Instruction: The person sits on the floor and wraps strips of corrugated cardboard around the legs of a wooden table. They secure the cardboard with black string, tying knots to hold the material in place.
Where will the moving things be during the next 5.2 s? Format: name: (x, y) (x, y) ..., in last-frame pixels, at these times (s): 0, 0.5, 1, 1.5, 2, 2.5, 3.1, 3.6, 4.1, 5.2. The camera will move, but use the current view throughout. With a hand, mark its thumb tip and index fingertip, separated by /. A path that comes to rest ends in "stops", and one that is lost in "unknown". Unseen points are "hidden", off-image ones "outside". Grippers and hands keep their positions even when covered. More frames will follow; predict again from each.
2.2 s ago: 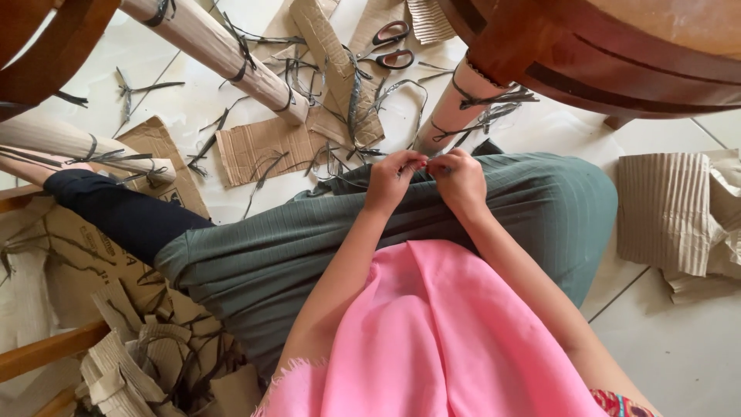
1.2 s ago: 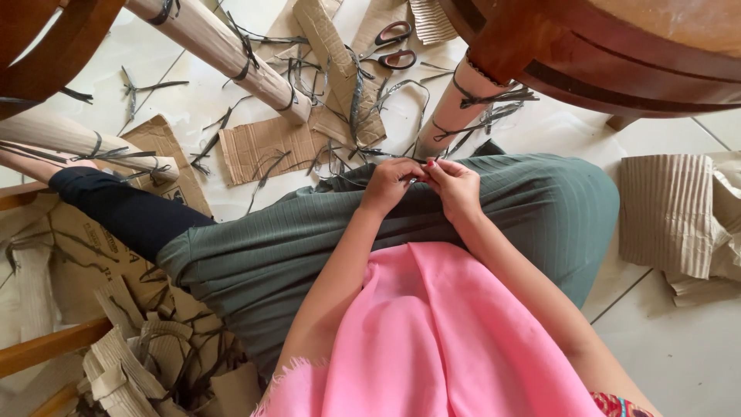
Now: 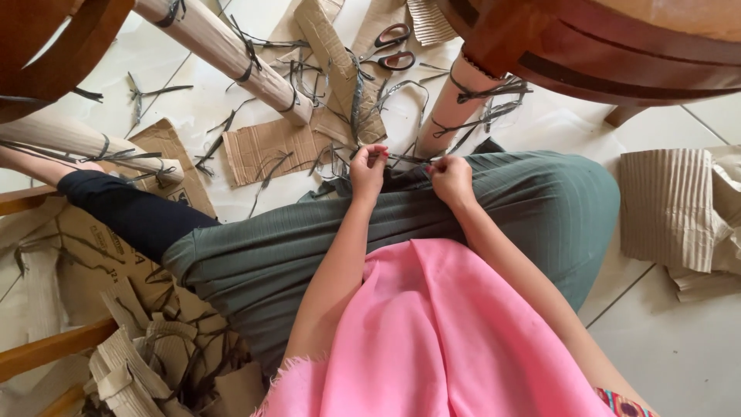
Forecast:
black string: (406, 159) (415, 152) (415, 150) (418, 156) (429, 150) (429, 154) (427, 162) (430, 159) (429, 157) (426, 153)
left hand: (386, 153)/(385, 149) (383, 135)/(380, 133) (391, 123)/(387, 121) (397, 129)/(401, 124) (423, 149)/(414, 142) (422, 152)/(421, 150) (429, 154)/(425, 150) (435, 156)/(427, 150) (429, 158)/(424, 151) (424, 151)/(420, 158)
right hand: (431, 168)/(431, 166) (457, 171)/(462, 169) (434, 187)/(434, 183) (448, 156)/(450, 158) (443, 153)/(448, 151) (447, 159)/(439, 161) (426, 169)/(427, 174) (431, 165)/(432, 165) (428, 160)/(438, 157) (429, 157)/(427, 160)

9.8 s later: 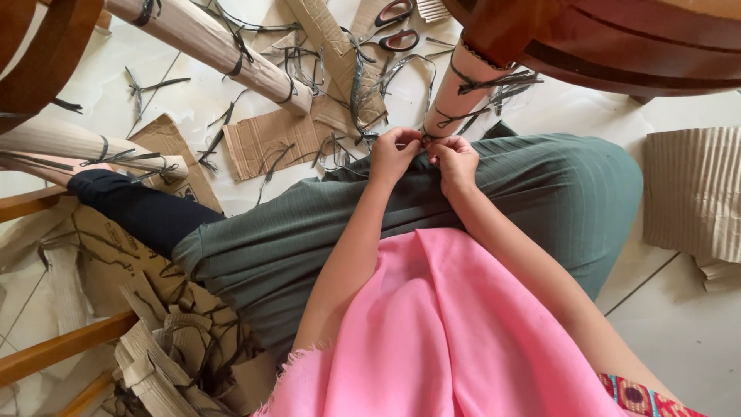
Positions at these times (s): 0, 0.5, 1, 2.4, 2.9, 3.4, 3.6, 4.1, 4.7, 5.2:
black string: (426, 139) (424, 137) (424, 137) (410, 145) (399, 151) (399, 152) (400, 151) (395, 154) (413, 144) (408, 142)
round wooden table with a cardboard-wrapped leg: (604, 34) (604, 34) (604, 34) (604, 34) (604, 34) (604, 34) (604, 34) (604, 34) (604, 34) outside
left hand: (418, 141)/(420, 133) (425, 136)/(423, 134) (425, 139)/(423, 136) (376, 139)/(370, 122) (357, 145)/(355, 135) (371, 158)/(372, 139) (379, 156)/(384, 140) (376, 156)/(388, 150) (396, 160)/(400, 151) (413, 164)/(419, 156)
right hand: (430, 145)/(435, 142) (428, 146)/(435, 139) (427, 149)/(434, 142) (420, 190)/(423, 187) (410, 168)/(412, 161) (408, 168)/(408, 162) (408, 167)/(408, 160) (401, 166)/(399, 165) (442, 132)/(451, 162) (433, 111)/(477, 83)

